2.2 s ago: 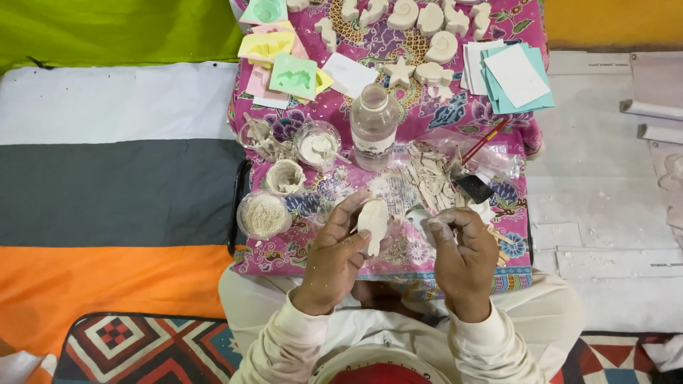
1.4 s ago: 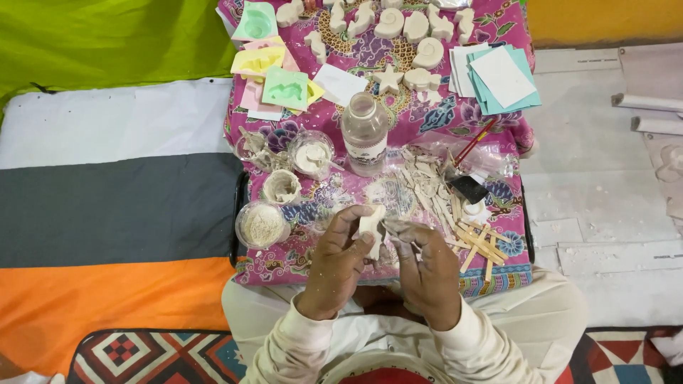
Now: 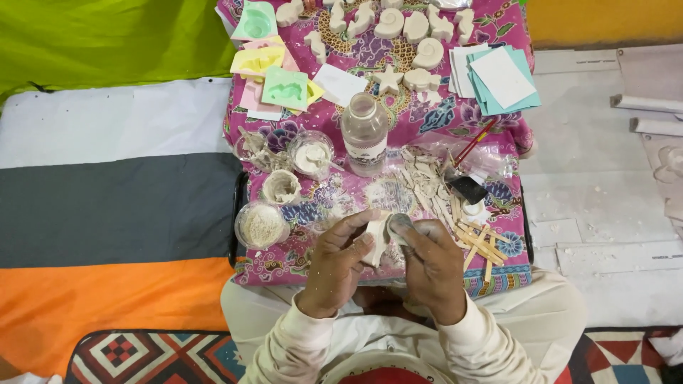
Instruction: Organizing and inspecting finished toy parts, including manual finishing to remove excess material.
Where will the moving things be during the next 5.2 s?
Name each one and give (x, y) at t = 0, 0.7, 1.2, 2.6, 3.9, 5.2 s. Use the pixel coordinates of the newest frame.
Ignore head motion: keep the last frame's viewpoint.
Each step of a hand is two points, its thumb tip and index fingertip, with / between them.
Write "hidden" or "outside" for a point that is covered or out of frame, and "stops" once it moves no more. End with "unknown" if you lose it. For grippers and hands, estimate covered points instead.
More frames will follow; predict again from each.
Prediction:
white plaster fish figure: (375, 241) (378, 223) (384, 234) (387, 232) (375, 234) (379, 239)
gray-green sandpaper piece: (398, 228) (383, 239) (433, 222) (404, 245) (418, 243) (432, 232)
left hand: (372, 235)/(373, 213) (369, 241)/(371, 206) (373, 250)/(374, 200) (382, 230)/(395, 211) (389, 250)/(375, 211) (389, 254)/(381, 220)
right hand: (400, 237)/(391, 224) (391, 255)/(379, 235) (482, 226)/(448, 216) (395, 246)/(402, 244) (406, 238)/(417, 225) (444, 212)/(462, 189)

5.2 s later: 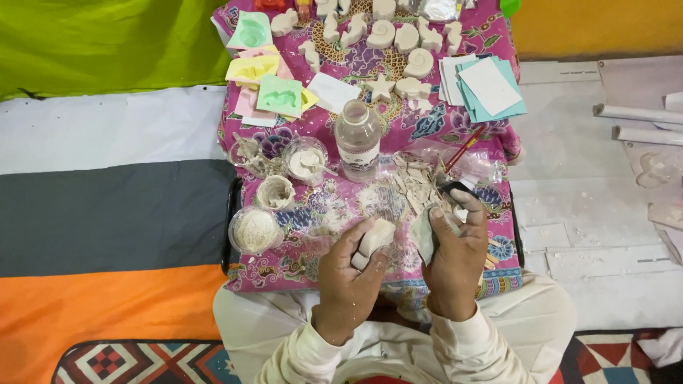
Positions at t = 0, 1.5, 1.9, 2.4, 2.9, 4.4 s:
gray-green sandpaper piece: (425, 235) (425, 227) (430, 235) (420, 228) (409, 232) (420, 240)
left hand: (383, 256)/(375, 222) (386, 264)/(371, 229) (388, 268)/(369, 222) (359, 243)/(359, 206) (371, 243)/(369, 207) (369, 249)/(363, 213)
right hand: (436, 215)/(453, 193) (424, 249)/(434, 210) (418, 254)/(428, 219) (451, 231)/(431, 244) (417, 252)/(424, 243) (415, 248)/(413, 236)

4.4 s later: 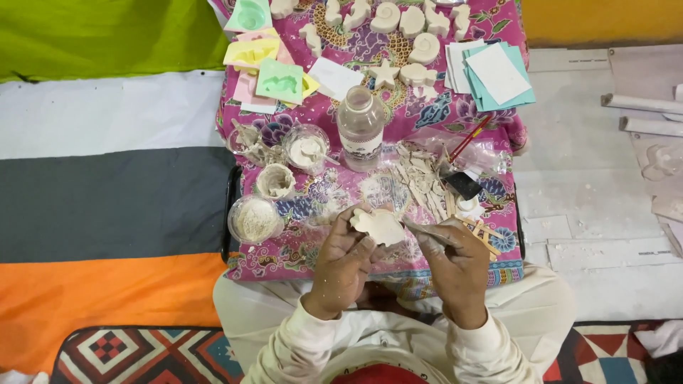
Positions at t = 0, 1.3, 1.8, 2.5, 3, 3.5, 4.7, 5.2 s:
white plaster fish figure: (379, 226) (376, 230) (376, 229) (378, 231) (375, 231) (378, 230) (368, 228) (361, 217)
gray-green sandpaper piece: (424, 233) (397, 239) (404, 233) (402, 236) (404, 232) (436, 233) (439, 246) (410, 235)
left hand: (371, 242)/(366, 205) (382, 253)/(371, 230) (382, 257)/(373, 232) (379, 252)/(377, 230) (380, 252)/(373, 226) (375, 251)/(365, 220) (367, 241)/(351, 226) (371, 225)/(363, 199)
right hand: (418, 241)/(416, 228) (406, 264)/(385, 239) (406, 262)/(386, 238) (410, 257)/(392, 232) (412, 257)/(392, 227) (432, 238)/(439, 231) (436, 258)/(447, 259) (402, 235)/(414, 234)

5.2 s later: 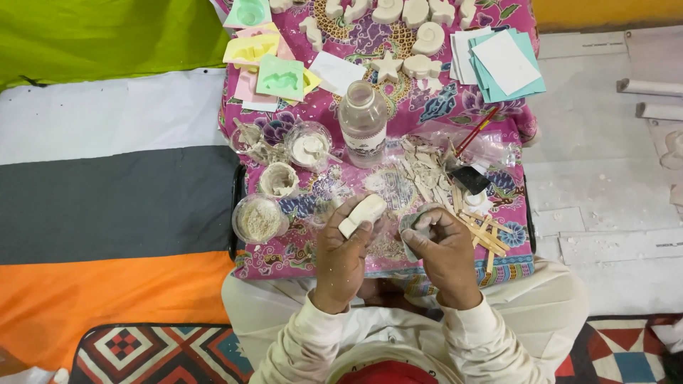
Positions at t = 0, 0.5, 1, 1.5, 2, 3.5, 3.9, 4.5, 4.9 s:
white plaster fish figure: (363, 214) (375, 217) (372, 216) (388, 225) (371, 243) (385, 242) (378, 230) (360, 175) (344, 177)
gray-green sandpaper piece: (414, 231) (407, 254) (417, 262) (420, 260) (404, 266) (399, 288) (425, 235) (442, 220) (419, 217)
left hand: (373, 223)/(364, 195) (358, 226)/(370, 198) (349, 222)/(380, 199) (379, 248)/(381, 195) (348, 224)/(373, 215) (378, 249)/(393, 227) (360, 216)/(380, 204) (368, 198)/(346, 163) (354, 203)/(332, 163)
right hand: (405, 231)/(418, 230) (407, 240)/(409, 234) (414, 244)/(419, 237) (418, 241)/(422, 237) (404, 250)/(405, 244) (396, 256)/(398, 260) (442, 218)/(450, 211) (437, 216)/(437, 201) (415, 210)/(417, 194)

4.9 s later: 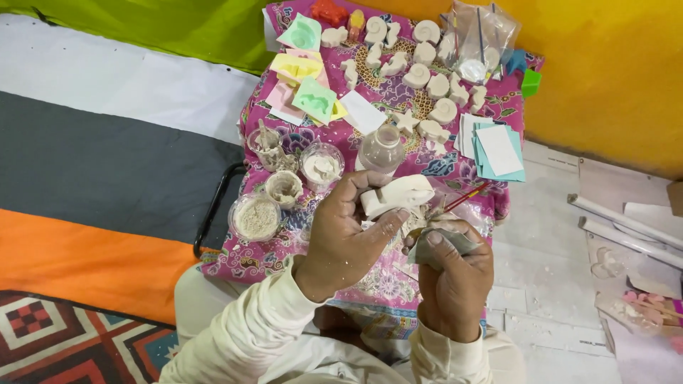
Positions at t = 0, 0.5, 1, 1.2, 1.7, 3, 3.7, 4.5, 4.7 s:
white plaster fish figure: (397, 196) (384, 222) (387, 226) (388, 227) (391, 228) (383, 246) (381, 252) (382, 258) (383, 258)
gray-green sandpaper piece: (440, 246) (411, 240) (412, 245) (413, 247) (421, 244) (408, 256) (404, 258) (407, 265) (409, 264)
left hand: (401, 220)/(390, 182) (385, 241)/(384, 207) (386, 246)/(386, 211) (383, 250)/(387, 210) (388, 253)/(395, 215) (369, 243)/(399, 225) (372, 236)/(400, 228) (375, 236)/(402, 241) (377, 238)/(403, 242)
right hand: (437, 240)/(442, 227) (397, 236)/(395, 243) (395, 238)/(395, 245) (396, 240)/(397, 245) (404, 238)/(408, 252) (391, 258)/(408, 224) (392, 257)/(404, 271) (393, 264)/(405, 280) (399, 260)/(413, 280)

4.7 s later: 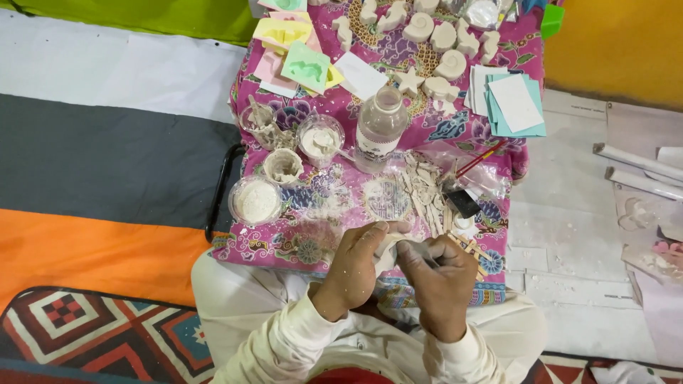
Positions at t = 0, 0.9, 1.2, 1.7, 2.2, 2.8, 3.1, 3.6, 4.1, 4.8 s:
white plaster fish figure: (387, 250) (386, 251) (383, 253) (390, 247) (395, 249) (397, 250) (402, 257) (412, 265) (412, 253) (407, 243)
gray-green sandpaper piece: (416, 254) (467, 235) (470, 244) (430, 252) (426, 248) (445, 248) (452, 254) (478, 251) (439, 254) (438, 240)
left hand: (380, 229)/(409, 230) (366, 224)/(402, 228) (365, 235)/(400, 227) (381, 260)/(404, 224) (388, 264)/(405, 227) (378, 239)/(404, 215) (382, 249)/(409, 220) (395, 272)/(411, 227) (412, 273)/(415, 225) (406, 268)/(413, 222)
right hand: (405, 250)/(421, 271) (460, 222)/(467, 242) (470, 235)/(476, 230) (415, 248)/(431, 258) (412, 246)/(426, 254) (446, 242)/(469, 235) (465, 246)/(455, 231) (470, 252)/(467, 237) (425, 259)/(426, 237) (426, 253)/(424, 225)

